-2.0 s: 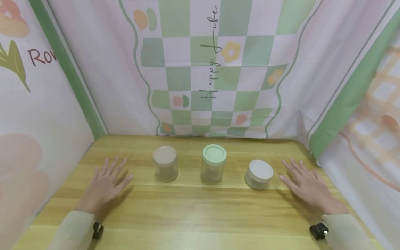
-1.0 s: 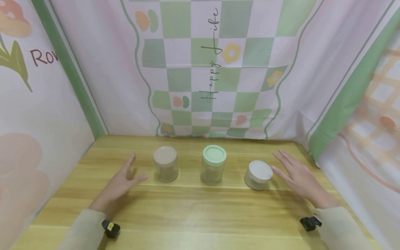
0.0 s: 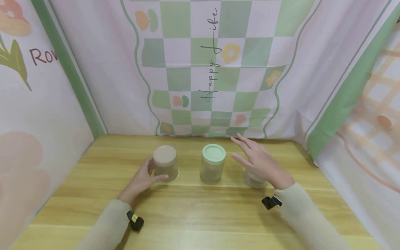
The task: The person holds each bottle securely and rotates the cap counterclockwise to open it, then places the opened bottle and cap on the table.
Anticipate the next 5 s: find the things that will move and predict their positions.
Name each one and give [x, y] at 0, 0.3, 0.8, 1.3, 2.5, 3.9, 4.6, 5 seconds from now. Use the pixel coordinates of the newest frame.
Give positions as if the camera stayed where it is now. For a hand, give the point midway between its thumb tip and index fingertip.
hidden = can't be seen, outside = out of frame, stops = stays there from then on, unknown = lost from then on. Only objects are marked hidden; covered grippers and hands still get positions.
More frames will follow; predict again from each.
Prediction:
right hand: [241, 146] [226, 145] [198, 146] [173, 152] [168, 153] stops

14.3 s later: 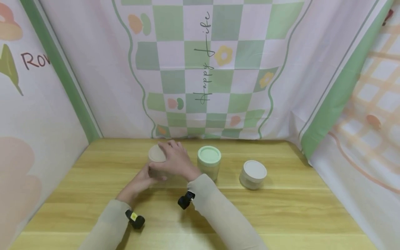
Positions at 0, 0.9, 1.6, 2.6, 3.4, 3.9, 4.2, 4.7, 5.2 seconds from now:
beige screw lid: [158, 154] [160, 162] [164, 185] [160, 207] stops
right hand: [163, 153] [165, 162] [170, 183] [170, 206] [169, 201] [179, 180] [188, 169] [208, 156] [218, 154]

